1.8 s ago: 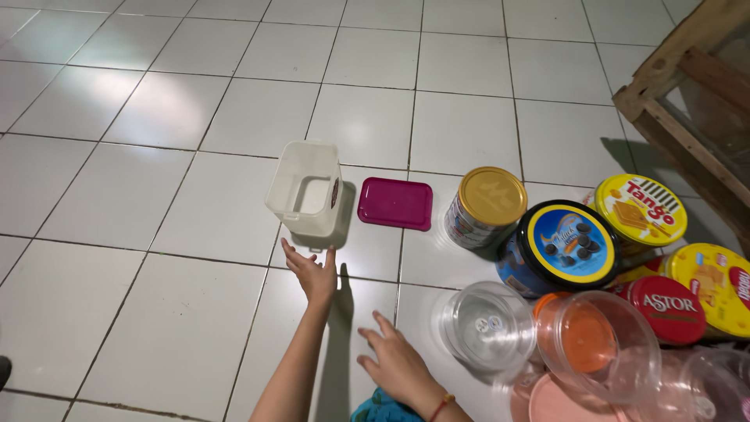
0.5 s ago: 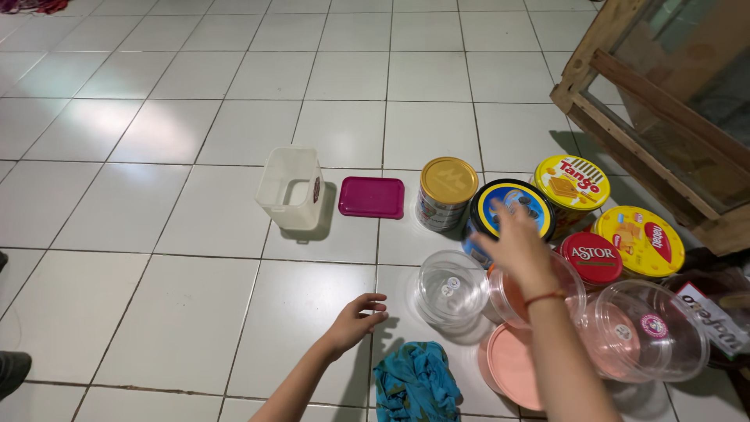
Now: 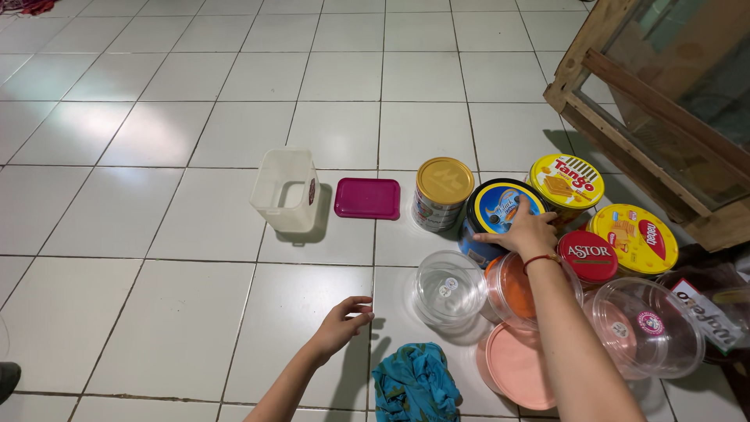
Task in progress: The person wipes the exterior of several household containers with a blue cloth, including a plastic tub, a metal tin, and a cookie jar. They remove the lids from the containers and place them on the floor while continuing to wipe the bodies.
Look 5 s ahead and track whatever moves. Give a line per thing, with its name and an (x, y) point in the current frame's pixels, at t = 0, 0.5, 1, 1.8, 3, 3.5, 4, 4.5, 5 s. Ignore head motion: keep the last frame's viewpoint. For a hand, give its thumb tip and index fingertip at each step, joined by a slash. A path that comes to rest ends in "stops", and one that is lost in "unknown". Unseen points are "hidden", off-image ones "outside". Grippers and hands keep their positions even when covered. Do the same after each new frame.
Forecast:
Chil-Kid formula tin: (441, 199) (437, 200) (436, 205) (428, 212) (338, 275) (340, 284) (356, 278) (357, 288) (358, 298)
gold round lid: (445, 179) (444, 179) (442, 179) (432, 191) (329, 231) (337, 237) (357, 243) (354, 233) (356, 241)
blue cloth: (416, 382) (416, 382) (416, 382) (416, 382) (416, 382) (401, 388) (366, 316) (412, 289) (413, 287)
left hand: (371, 315)/(371, 304) (369, 310)/(369, 300) (353, 294)/(357, 287) (354, 290)/(358, 284) (314, 285)/(297, 254) (317, 290)/(302, 255) (348, 294)/(309, 245) (328, 294)/(325, 263) (329, 308)/(329, 270)
right hand: (476, 239)/(526, 192) (437, 209)/(443, 194) (434, 201)/(437, 195) (409, 220)/(440, 169) (365, 374)/(382, 320) (400, 390)/(392, 351) (365, 322)/(375, 272) (403, 292)/(404, 263) (395, 283)/(425, 239)

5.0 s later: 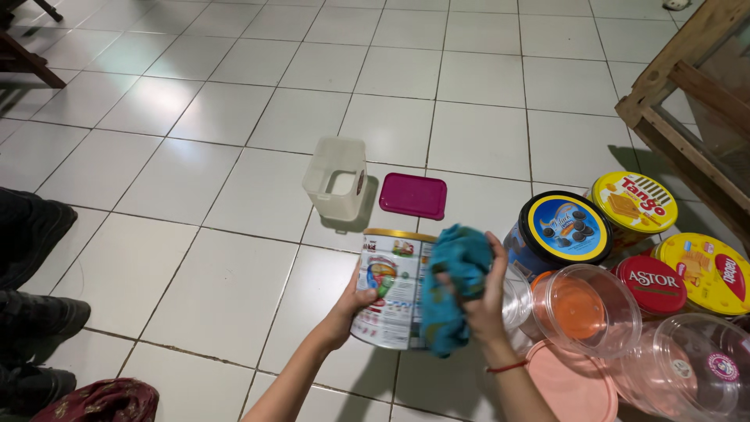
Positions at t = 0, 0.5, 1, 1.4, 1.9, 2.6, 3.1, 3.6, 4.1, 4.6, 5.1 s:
Chil-Kid formula tin: (394, 291) (397, 275) (388, 298) (387, 306) (375, 285) (373, 283) (372, 265) (383, 264) (404, 280) (380, 277) (386, 291)
gold round lid: (401, 234) (407, 218) (398, 239) (402, 248) (408, 254) (410, 268) (406, 233) (389, 212) (405, 215) (380, 224) (384, 228)
blue cloth: (455, 287) (458, 293) (447, 298) (456, 302) (427, 299) (441, 309) (428, 294) (417, 294) (470, 298) (427, 295) (457, 308)
left hand: (373, 294)/(373, 258) (354, 267)/(365, 248) (356, 293)/(382, 273) (348, 294)/(387, 276) (388, 325)/(376, 251) (380, 323)/(373, 248) (388, 309)/(368, 232) (379, 273)/(363, 238) (364, 278)/(369, 236) (384, 286)/(364, 243) (344, 280)/(382, 270)
right hand: (443, 280)/(477, 239) (454, 284)/(454, 265) (452, 298)/(461, 267) (460, 299)/(457, 280) (436, 311)/(430, 259) (441, 323)/(425, 277) (433, 324)/(425, 265) (424, 317)/(438, 258) (487, 291)/(478, 270) (436, 314)/(447, 263) (460, 316)/(463, 271)

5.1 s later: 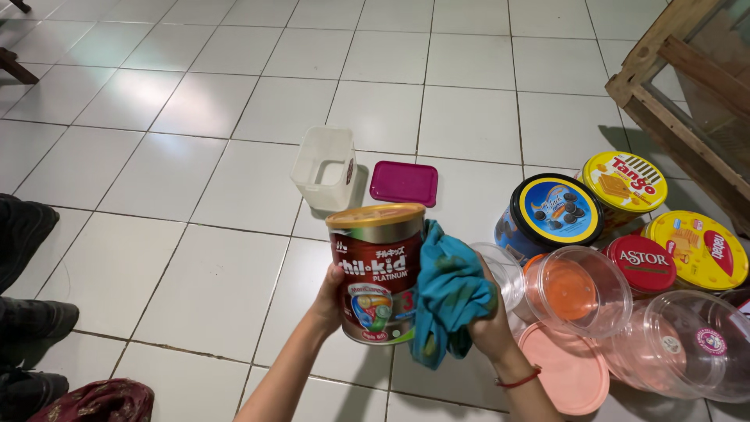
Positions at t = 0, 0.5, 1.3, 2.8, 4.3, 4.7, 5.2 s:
Chil-Kid formula tin: (379, 279) (382, 281) (390, 238) (384, 289) (382, 294) (370, 278) (396, 307)
gold round lid: (375, 216) (379, 225) (342, 204) (387, 222) (390, 234) (376, 226) (410, 249)
blue cloth: (450, 293) (441, 287) (465, 275) (451, 283) (455, 295) (404, 313) (473, 289)
left hand: (336, 270)/(374, 258) (378, 293)/(369, 246) (379, 265)/(368, 235) (367, 296)/(368, 242) (349, 295)/(368, 253) (370, 288)/(355, 243) (350, 307)/(381, 259)
right hand: (454, 301)/(456, 255) (449, 283)/(447, 249) (467, 280)/(468, 261) (450, 287)/(454, 241) (457, 299)/(459, 261) (406, 331)/(428, 268) (486, 272)/(466, 259)

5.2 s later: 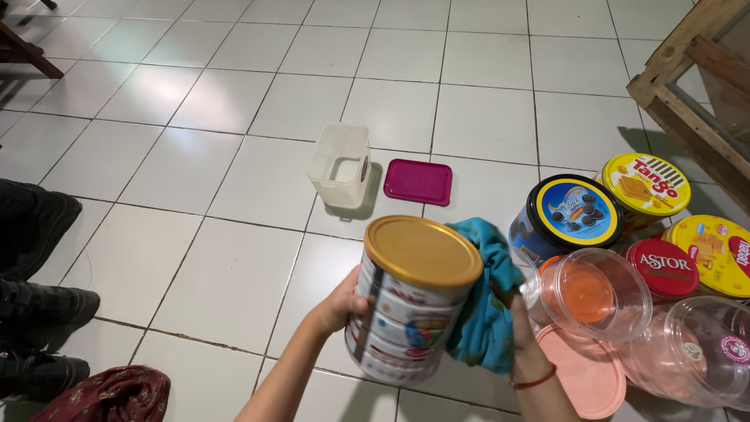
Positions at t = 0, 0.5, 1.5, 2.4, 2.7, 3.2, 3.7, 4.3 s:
Chil-Kid formula tin: (408, 307) (400, 282) (389, 285) (339, 312) (344, 308) (326, 287) (340, 270) (338, 266)
gold round lid: (423, 250) (439, 285) (411, 235) (317, 262) (316, 252) (304, 230) (289, 235) (294, 244)
blue cloth: (484, 293) (462, 294) (435, 272) (369, 307) (377, 292) (399, 316) (404, 308) (369, 326)
left hand: (363, 305)/(393, 259) (408, 332)/(405, 238) (404, 307)/(377, 239) (316, 308)/(336, 297) (300, 306)/(339, 290) (274, 292)/(321, 268) (291, 295)/(334, 263) (291, 291)/(340, 267)
right hand: (498, 276)/(478, 262) (457, 264)/(460, 239) (433, 309)/(416, 270) (367, 327)/(373, 283) (375, 291)/(380, 268) (400, 302)/(429, 255) (391, 302)/(422, 264) (374, 330)/(379, 280)

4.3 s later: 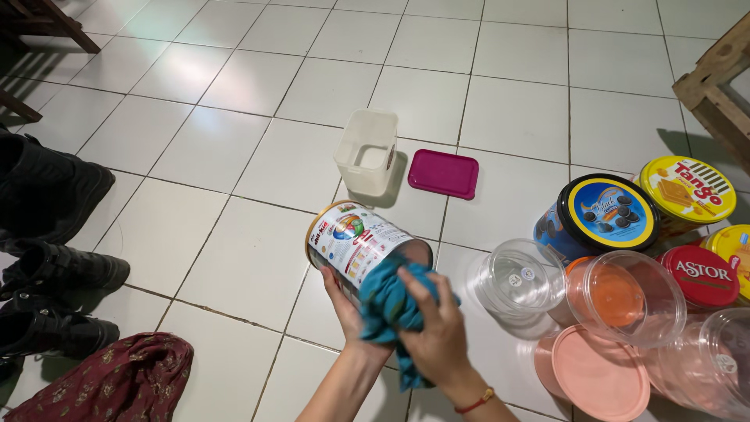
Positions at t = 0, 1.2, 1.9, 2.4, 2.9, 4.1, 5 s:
Chil-Kid formula tin: (367, 250) (367, 269) (399, 313) (385, 278) (418, 339) (412, 314) (397, 298)
gold round lid: (325, 225) (346, 225) (393, 250) (377, 239) (422, 298) (408, 241) (390, 234)
blue cloth: (397, 311) (441, 298) (469, 315) (440, 299) (478, 302) (480, 294) (464, 295)
left hand: (320, 270)/(367, 251) (355, 277)/(341, 255) (348, 317)/(374, 265) (370, 302)/(362, 259) (367, 364)/(382, 277) (350, 290)/(396, 272) (355, 299)/(386, 255)
right hand: (401, 315)/(410, 266) (430, 300)/(467, 252) (472, 272)/(463, 242) (441, 305)/(463, 256) (480, 284)/(470, 265) (485, 264)/(475, 245) (462, 275)/(465, 236)

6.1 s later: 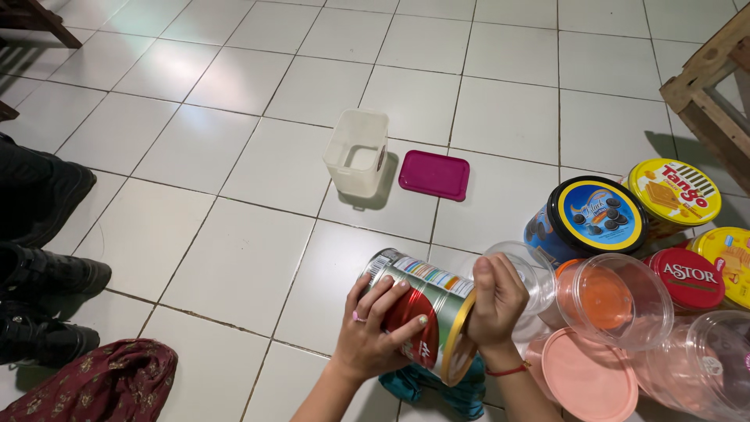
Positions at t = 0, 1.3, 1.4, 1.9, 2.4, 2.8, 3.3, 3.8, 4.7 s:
Chil-Kid formula tin: (416, 311) (325, 240) (322, 232) (327, 200) (325, 194) (329, 192) (333, 196) stops
gold round lid: (461, 335) (403, 267) (405, 268) (406, 246) (398, 209) (399, 206) (404, 212) stops
blue cloth: (439, 384) (439, 384) (439, 384) (439, 384) (439, 384) (439, 384) (439, 384) (471, 332) (486, 372)
blue cookie tub with black-rimmed lid: (588, 220) (588, 220) (588, 220) (588, 220) (588, 220) (588, 220) (588, 220) (588, 220) (557, 186)
left hand: (429, 346)/(424, 318) (349, 267)/(290, 239) (347, 257)/(289, 231) (350, 222)/(295, 202) (346, 217)/(294, 198) (356, 215)/(294, 197) (373, 244)/(322, 230) (445, 328)/(428, 313) (420, 299)/(422, 284)
right hand: (484, 260)/(481, 283) (398, 287)/(408, 279) (394, 291)/(402, 282) (401, 270)/(403, 264) (398, 233)/(403, 230) (400, 233)/(401, 227) (455, 254)/(467, 225) (568, 231)/(602, 205) (529, 211)/(544, 187)

